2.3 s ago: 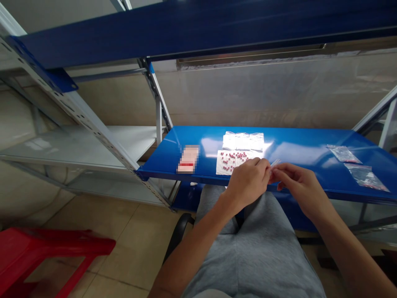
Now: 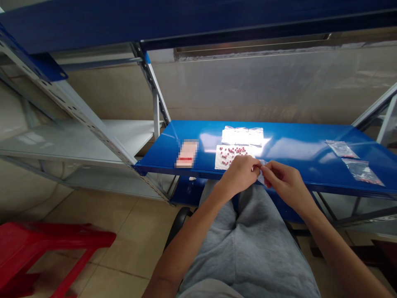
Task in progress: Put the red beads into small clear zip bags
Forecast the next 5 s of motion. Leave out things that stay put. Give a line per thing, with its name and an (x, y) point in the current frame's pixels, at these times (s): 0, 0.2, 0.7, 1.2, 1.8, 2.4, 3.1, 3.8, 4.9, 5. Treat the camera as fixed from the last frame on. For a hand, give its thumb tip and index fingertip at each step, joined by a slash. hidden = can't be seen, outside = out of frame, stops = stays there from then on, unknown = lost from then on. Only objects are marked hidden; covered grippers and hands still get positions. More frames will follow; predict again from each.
small clear zip bag: (261, 171) (259, 163) (258, 160) (259, 161) (256, 162) (255, 162) (251, 157) (244, 154) stops
left hand: (256, 168)/(262, 173) (255, 162)/(258, 161) (254, 158)/(253, 157) (254, 162)/(252, 159) (252, 164)/(251, 159) (249, 156)/(249, 157) (244, 168)/(246, 148) (245, 166)/(241, 151) stops
right hand: (260, 167)/(266, 180) (271, 158)/(271, 164) (264, 163)/(260, 161) (266, 162)/(262, 164) (260, 169)/(259, 166) (260, 170)/(261, 169) (255, 163)/(261, 161) (245, 154)/(248, 152) (245, 146)/(246, 151) (246, 146)/(246, 151)

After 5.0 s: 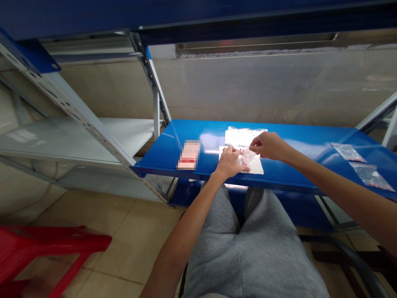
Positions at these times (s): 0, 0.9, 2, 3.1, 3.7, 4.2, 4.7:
small clear zip bag: (247, 156) (247, 155) (268, 133) (264, 133) stops
small clear zip bag: (372, 176) (372, 176) (372, 176) (372, 176) (367, 167) (338, 166) (272, 167)
left hand: (249, 169)/(244, 154) (250, 170)/(243, 152) (263, 136)/(257, 123) (258, 134)/(267, 132) (316, 161)/(323, 157) (305, 161)/(305, 157) (265, 164)/(267, 167)
right hand: (252, 148)/(252, 153) (261, 154)/(260, 163) (272, 138)/(268, 139) (268, 141)/(264, 138) (364, 168)/(369, 162) (329, 169)/(328, 168) (278, 172)/(272, 170)

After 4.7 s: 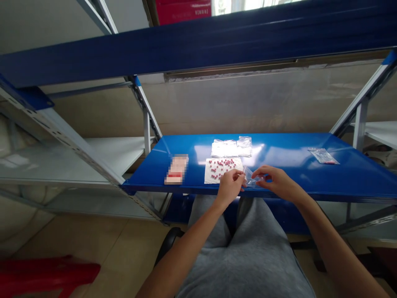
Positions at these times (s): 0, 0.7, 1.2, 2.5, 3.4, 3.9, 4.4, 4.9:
small clear zip bag: (249, 176) (255, 187) (254, 184) (254, 182) (250, 187) (248, 179) stops
left hand: (245, 174)/(247, 177) (259, 189)/(257, 191) (263, 193)/(257, 192) (248, 184)/(253, 181) (244, 183)/(254, 184) (237, 174)/(245, 173) (243, 181)/(245, 176) (245, 185)/(246, 173)
right hand: (257, 181)/(252, 179) (257, 185)/(261, 195) (253, 186)/(259, 196) (255, 183)/(264, 194) (254, 187)/(262, 198) (260, 173)/(258, 171) (258, 175)/(257, 178) (253, 182)/(254, 180)

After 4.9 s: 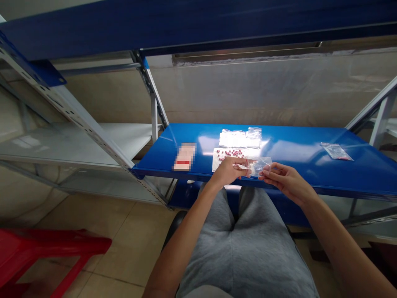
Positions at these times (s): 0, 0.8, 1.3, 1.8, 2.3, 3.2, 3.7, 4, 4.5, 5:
small clear zip bag: (259, 166) (261, 159) (249, 156) (245, 157) (245, 157) (244, 158) (244, 158) (244, 157) (246, 147) (258, 150)
left hand: (255, 174)/(257, 163) (234, 152)/(239, 145) (248, 171)/(246, 151) (251, 168)/(242, 151) (250, 167)/(241, 151) (247, 166)/(241, 151) (247, 167)/(241, 151) (247, 166)/(241, 151) (249, 160)/(243, 141) (245, 154)/(259, 143)
right hand: (264, 172)/(264, 171) (266, 163)/(268, 164) (256, 158)/(257, 160) (253, 156)/(251, 158) (251, 155)/(250, 157) (243, 151)/(249, 155) (248, 152)/(250, 155) (246, 147)/(253, 155) (261, 156)/(263, 164) (267, 145)/(267, 145)

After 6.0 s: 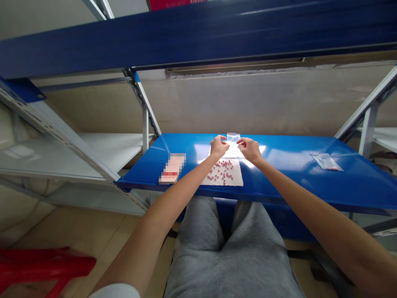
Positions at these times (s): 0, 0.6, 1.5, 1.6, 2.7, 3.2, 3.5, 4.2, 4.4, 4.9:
small clear zip bag: (326, 161) (326, 161) (326, 161) (326, 161) (319, 156) (300, 167) (269, 172) (247, 190) stops
left hand: (228, 146)/(228, 140) (227, 145)/(226, 143) (240, 145)/(239, 140) (239, 143)/(239, 139) (286, 159)/(289, 156) (291, 161)/(288, 161) (264, 168)/(264, 163) (262, 191)/(254, 181) (259, 192)/(252, 182) (254, 186)/(256, 183)
right hand: (241, 145)/(236, 144) (239, 144)/(235, 144) (251, 146)/(248, 144) (251, 145)/(247, 143) (317, 160)/(317, 157) (302, 171)/(296, 168) (273, 179)/(268, 175) (247, 180)/(254, 189) (248, 183)/(251, 190) (249, 183)/(253, 189)

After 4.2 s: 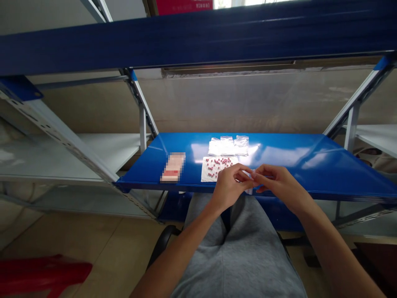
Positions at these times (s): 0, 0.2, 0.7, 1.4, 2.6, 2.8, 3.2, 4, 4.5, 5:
small clear zip bag: (251, 181) (249, 183) (249, 182) (250, 182) (253, 183) (254, 184) (255, 187) (257, 192) (251, 184) (251, 176)
left hand: (262, 183)/(254, 175) (260, 184)/(252, 176) (254, 180)/(256, 177) (251, 182)/(256, 176) (252, 184)/(257, 183) (255, 187)/(259, 186) (260, 195)/(264, 194) (257, 193)/(257, 193) (245, 181)/(255, 177) (240, 174)/(247, 168)
right hand: (249, 174)/(254, 183) (250, 176)/(252, 183) (251, 176)/(253, 182) (249, 179)/(252, 187) (250, 183)/(253, 193) (253, 185)/(256, 194) (259, 193)/(264, 202) (258, 191)/(272, 202) (260, 171)/(262, 178) (261, 175)/(262, 182)

